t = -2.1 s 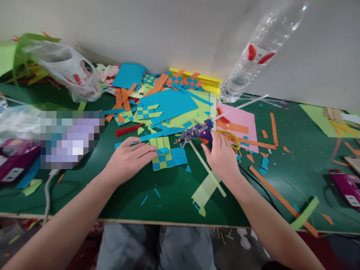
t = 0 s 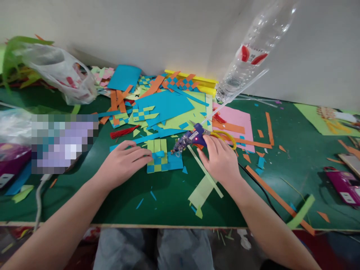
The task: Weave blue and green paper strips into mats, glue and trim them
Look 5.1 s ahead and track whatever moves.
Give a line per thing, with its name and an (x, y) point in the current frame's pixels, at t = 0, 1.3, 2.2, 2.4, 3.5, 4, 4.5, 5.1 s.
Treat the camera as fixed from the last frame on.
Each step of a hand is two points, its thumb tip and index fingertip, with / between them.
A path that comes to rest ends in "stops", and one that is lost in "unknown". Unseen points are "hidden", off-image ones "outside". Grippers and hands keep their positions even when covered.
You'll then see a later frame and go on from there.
blue hot glue gun: (193, 137) (191, 137) (240, 115) (260, 111) (249, 117) stops
red and yellow scissors: (223, 137) (223, 137) (223, 137) (223, 137) (223, 137) (212, 138) (215, 131) (195, 163)
left hand: (145, 157)/(150, 161) (144, 157)/(151, 160) (146, 157)/(155, 155) (145, 154)/(151, 148) (147, 154)/(151, 151) (149, 157)/(152, 153) (152, 157)/(156, 151) (154, 165)/(152, 162)
right hand: (200, 148)/(204, 137) (201, 150)/(200, 136) (236, 130)/(251, 117) (254, 126)/(270, 116) (245, 119)/(258, 112) (217, 144)/(217, 136) (219, 141)/(224, 132) (199, 170)/(208, 163)

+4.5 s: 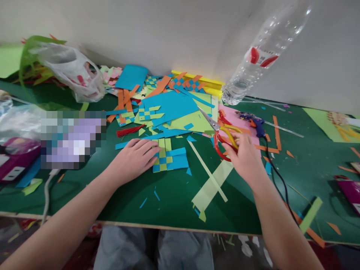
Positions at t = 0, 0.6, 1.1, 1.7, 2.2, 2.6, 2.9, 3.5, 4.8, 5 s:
red and yellow scissors: (222, 133) (201, 165) (208, 168) (201, 167) (205, 169) (200, 168) (205, 167) (205, 168) (216, 146) (216, 146)
left hand: (157, 157)/(160, 151) (159, 165)/(157, 162) (159, 166)/(155, 164) (152, 158)/(152, 157) (153, 159)/(151, 160) (155, 159)/(152, 159) (154, 161)/(152, 158) (154, 162)/(152, 159) (170, 162)/(169, 163) (177, 164)/(175, 161)
right hand: (225, 143)/(230, 135) (204, 172)/(213, 165) (212, 173)/(224, 168) (206, 174)/(217, 168) (210, 177)/(223, 172) (204, 174)/(216, 169) (210, 175)/(221, 170) (210, 175)/(221, 170) (195, 227)/(194, 229) unknown

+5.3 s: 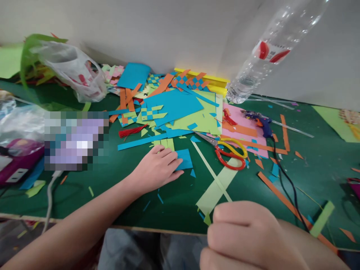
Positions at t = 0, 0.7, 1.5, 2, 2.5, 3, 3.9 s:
blue hot glue gun: (262, 119) (262, 119) (262, 119) (262, 119) (265, 120) (261, 120) (208, 138)
left hand: (182, 169)/(179, 162) (182, 169)/(180, 163) (183, 174)/(177, 167) (171, 161)/(169, 160) (164, 162)/(164, 161) (164, 160)/(163, 159) (159, 154)/(160, 151)
right hand: (197, 258)/outside (214, 160)/(221, 176) (221, 148)/(225, 158) (233, 140)/(236, 146) (266, 123)/(272, 116) (266, 127)/(268, 126) (215, 153)/(221, 139)

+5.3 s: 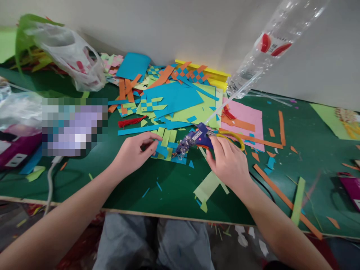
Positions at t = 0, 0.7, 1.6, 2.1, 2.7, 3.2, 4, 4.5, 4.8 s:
blue hot glue gun: (196, 137) (200, 135) (200, 134) (199, 134) (205, 133) (215, 127) (269, 110) (259, 111) (258, 112)
right hand: (209, 150)/(210, 137) (209, 150)/(215, 135) (209, 149)/(213, 135) (210, 149)/(212, 135) (214, 148)/(219, 132) (220, 142)/(226, 128) (264, 117)/(271, 118) (258, 113)/(273, 106) (229, 143)/(231, 136)

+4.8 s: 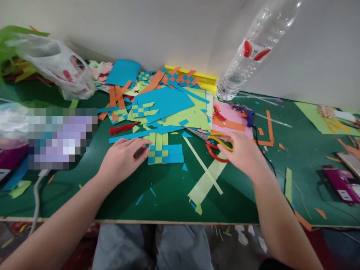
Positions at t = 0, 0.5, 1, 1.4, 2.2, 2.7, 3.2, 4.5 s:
red and yellow scissors: (213, 141) (211, 141) (209, 143) (207, 147) (204, 151) (203, 152) (201, 155) (204, 156)
left hand: (148, 148)/(149, 146) (153, 158)/(152, 156) (152, 164)/(151, 158) (149, 165)/(147, 161) (150, 163)/(145, 163) (151, 162)/(151, 162) stops
right hand: (221, 144)/(222, 137) (217, 147)/(216, 137) (214, 152)/(216, 140) (213, 155)/(214, 144) (212, 158)/(211, 145) (212, 159)/(211, 146) (210, 162)/(208, 151) (213, 162)/(211, 151)

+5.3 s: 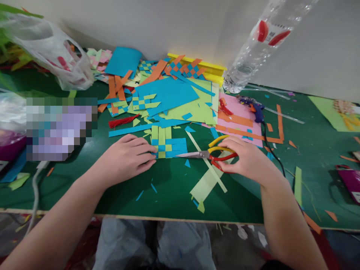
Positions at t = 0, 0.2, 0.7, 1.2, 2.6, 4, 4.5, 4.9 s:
red and yellow scissors: (211, 154) (216, 154) (204, 157) (209, 153) (205, 154) (215, 146) (222, 140) (239, 126)
blue and green woven paper mat: (166, 144) (166, 144) (166, 144) (166, 143) (166, 143) (170, 150) (168, 150) (162, 148)
left hand: (153, 158)/(154, 159) (153, 159)/(155, 159) (153, 159)/(154, 159) (153, 161)/(161, 156) (155, 162)/(161, 159) (157, 168)/(166, 168) (156, 168)/(161, 168) (156, 165)/(153, 165)
right hand: (221, 162)/(216, 150) (224, 162)/(221, 150) (212, 163)/(210, 153) (218, 160)/(218, 148) (212, 162)/(213, 151) (222, 154)/(222, 139) (229, 148)/(228, 135) (239, 134)/(250, 126)

